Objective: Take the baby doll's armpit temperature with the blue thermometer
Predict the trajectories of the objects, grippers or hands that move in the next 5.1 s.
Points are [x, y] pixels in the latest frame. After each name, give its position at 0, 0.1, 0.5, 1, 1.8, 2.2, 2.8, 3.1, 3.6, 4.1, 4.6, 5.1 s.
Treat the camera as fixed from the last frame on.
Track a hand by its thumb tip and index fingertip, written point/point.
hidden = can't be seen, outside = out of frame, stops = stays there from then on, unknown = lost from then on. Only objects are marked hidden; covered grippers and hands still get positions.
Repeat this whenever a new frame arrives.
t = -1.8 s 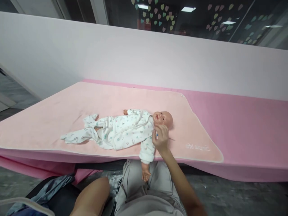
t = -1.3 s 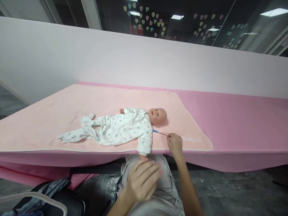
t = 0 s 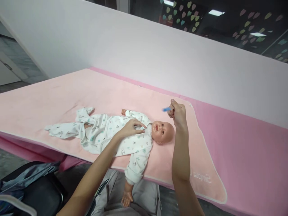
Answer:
blue-tipped thermometer: [168, 109] [157, 105] [171, 109] [154, 118] [161, 156] [161, 155] stops
left hand: [145, 131]/[146, 127] [145, 129]/[146, 126] [140, 122]/[142, 120] [141, 123]/[141, 120] [141, 122]/[142, 123] [144, 132]/[146, 130] [143, 127]/[144, 127] [143, 128]/[144, 128] [143, 132]/[145, 130] [143, 130]/[144, 130] [142, 131]/[144, 130] [143, 134]/[144, 131]
right hand: [172, 98]/[175, 113] [170, 99]/[174, 113] [169, 101]/[174, 115] [165, 104]/[174, 116] [171, 158]/[170, 160] [155, 142]/[154, 138] [144, 133]/[142, 128] [145, 133]/[144, 130] stops

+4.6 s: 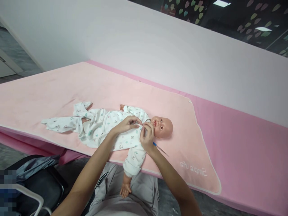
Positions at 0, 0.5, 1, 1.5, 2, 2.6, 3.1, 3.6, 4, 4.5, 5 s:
left hand: [140, 126]/[142, 125] [142, 129]/[142, 126] [142, 128]/[142, 124] [129, 128]/[130, 124] [128, 131]/[129, 129] [129, 132]/[132, 129] [126, 131]/[128, 133] [119, 130]/[122, 128] [116, 134]/[118, 130] [117, 136]/[119, 133] [119, 137]/[121, 133]
right hand: [144, 129]/[143, 125] [145, 129]/[142, 125] [145, 129]/[142, 125] [140, 131]/[135, 127] [131, 132]/[131, 131] [132, 131]/[131, 131] [131, 131]/[130, 131] [130, 133]/[126, 128] [118, 132]/[118, 132] [121, 133]/[120, 135] [120, 133]/[120, 135]

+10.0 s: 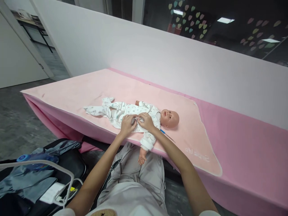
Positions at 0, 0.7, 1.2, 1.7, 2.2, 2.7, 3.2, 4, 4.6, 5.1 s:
blue-tipped thermometer: [167, 135] [167, 135] [167, 135] [167, 135] [167, 135] [167, 135] [166, 135] [179, 102] [170, 109] [172, 102]
right hand: [138, 118]/[138, 119] [138, 121]/[136, 120] [139, 121]/[137, 121] [139, 119]/[137, 120] [139, 118]/[137, 119] [153, 133]/[150, 128] [171, 138]/[171, 141] [176, 97]/[183, 106] [176, 97]/[182, 107] [179, 96]/[185, 106]

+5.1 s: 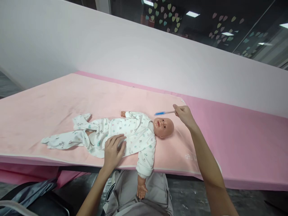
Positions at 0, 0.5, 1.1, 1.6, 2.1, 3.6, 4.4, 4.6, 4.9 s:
blue-tipped thermometer: [166, 113] [171, 116] [170, 144] [165, 145] [161, 145] stops
left hand: [125, 142]/[126, 138] [121, 140]/[123, 136] [147, 128]/[148, 127] [145, 129]/[147, 129] [144, 128]/[145, 130] [137, 134]/[139, 131] [133, 136]/[135, 134] stops
right hand: [173, 106]/[181, 115] [173, 109]/[181, 121] [177, 146]/[176, 151] [150, 133]/[147, 129] [146, 131]/[142, 125] [149, 132]/[144, 129] [139, 136]/[136, 135] stops

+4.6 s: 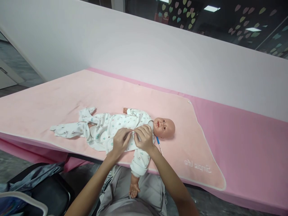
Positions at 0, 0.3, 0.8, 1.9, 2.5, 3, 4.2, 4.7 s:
blue-tipped thermometer: [160, 146] [160, 146] [160, 146] [160, 146] [160, 146] [160, 146] [161, 149] [183, 130]
left hand: [130, 133]/[132, 132] [131, 133]/[132, 131] [133, 134]/[133, 132] [120, 135]/[123, 133] [122, 138]/[123, 133] [122, 136]/[122, 133] [136, 130]/[140, 127] [137, 134]/[142, 129]
right hand: [136, 134]/[133, 132] [136, 134]/[133, 132] [137, 133]/[135, 133] [138, 132]/[137, 133] [139, 131]/[137, 133] [139, 136]/[136, 137] [165, 157]/[165, 158] [198, 116]/[202, 130]

